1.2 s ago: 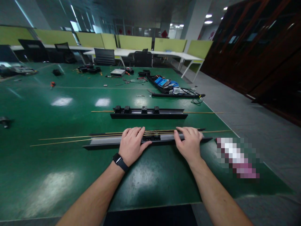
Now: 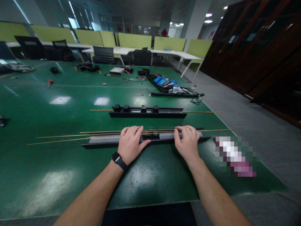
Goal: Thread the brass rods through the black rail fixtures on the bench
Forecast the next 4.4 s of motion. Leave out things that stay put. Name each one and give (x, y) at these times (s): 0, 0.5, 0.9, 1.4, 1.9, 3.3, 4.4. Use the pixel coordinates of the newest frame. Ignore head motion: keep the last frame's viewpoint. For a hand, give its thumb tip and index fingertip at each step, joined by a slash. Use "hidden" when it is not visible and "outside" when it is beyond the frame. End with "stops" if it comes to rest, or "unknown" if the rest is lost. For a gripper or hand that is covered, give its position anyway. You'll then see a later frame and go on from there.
short brass rod: (130, 131) (119, 132) (119, 132) (118, 132) (119, 133) (122, 132) (125, 133)
right hand: (176, 131)/(176, 130) (166, 129)/(164, 129) (164, 127)/(164, 131) (166, 131)/(165, 133) (165, 131)/(162, 132) (168, 130)/(167, 132) (170, 130)/(171, 133)

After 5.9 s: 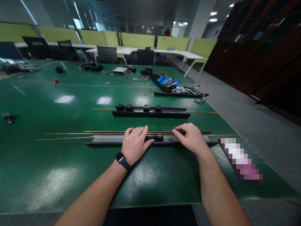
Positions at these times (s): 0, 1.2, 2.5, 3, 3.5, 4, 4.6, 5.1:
short brass rod: (133, 132) (139, 132) (141, 132) (144, 131) (147, 131) (149, 131) stops

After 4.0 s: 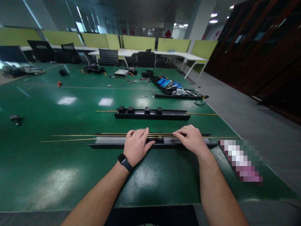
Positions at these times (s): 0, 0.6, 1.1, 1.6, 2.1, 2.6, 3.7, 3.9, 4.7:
short brass rod: (150, 133) (150, 133) (151, 134) (152, 133) (153, 133) (155, 133) (161, 133) (161, 133) (164, 133)

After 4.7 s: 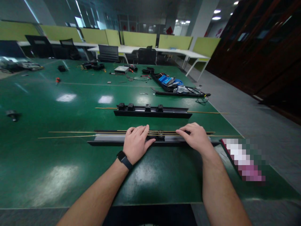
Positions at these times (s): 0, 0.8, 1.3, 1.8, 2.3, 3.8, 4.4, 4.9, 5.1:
short brass rod: (165, 131) (168, 131) (168, 132) (170, 132) (172, 131) stops

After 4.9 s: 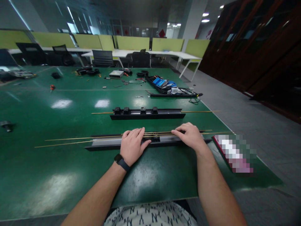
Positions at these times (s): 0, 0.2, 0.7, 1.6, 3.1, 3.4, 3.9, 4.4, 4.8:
short brass rod: (166, 132) (167, 132) (167, 132) (167, 132) (171, 131) (173, 132) (173, 131) (174, 131) (176, 131)

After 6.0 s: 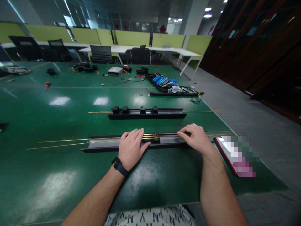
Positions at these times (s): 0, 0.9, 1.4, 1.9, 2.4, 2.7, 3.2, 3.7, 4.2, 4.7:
short brass rod: (180, 133) (196, 132) (205, 126) (167, 123) (155, 123) stops
long brass rod: (131, 140) (131, 140) (131, 140) (131, 140) (131, 140) (131, 140) (131, 140) (131, 140) (125, 138) (117, 138)
right hand: (178, 132)/(179, 136) (187, 131)/(189, 135) (200, 125)/(202, 128) (152, 127)/(153, 122) (150, 125)/(153, 124) (165, 126)/(165, 128) (170, 132)/(169, 131) (203, 122)/(202, 120) (229, 130)/(237, 130) (221, 122)/(224, 120)

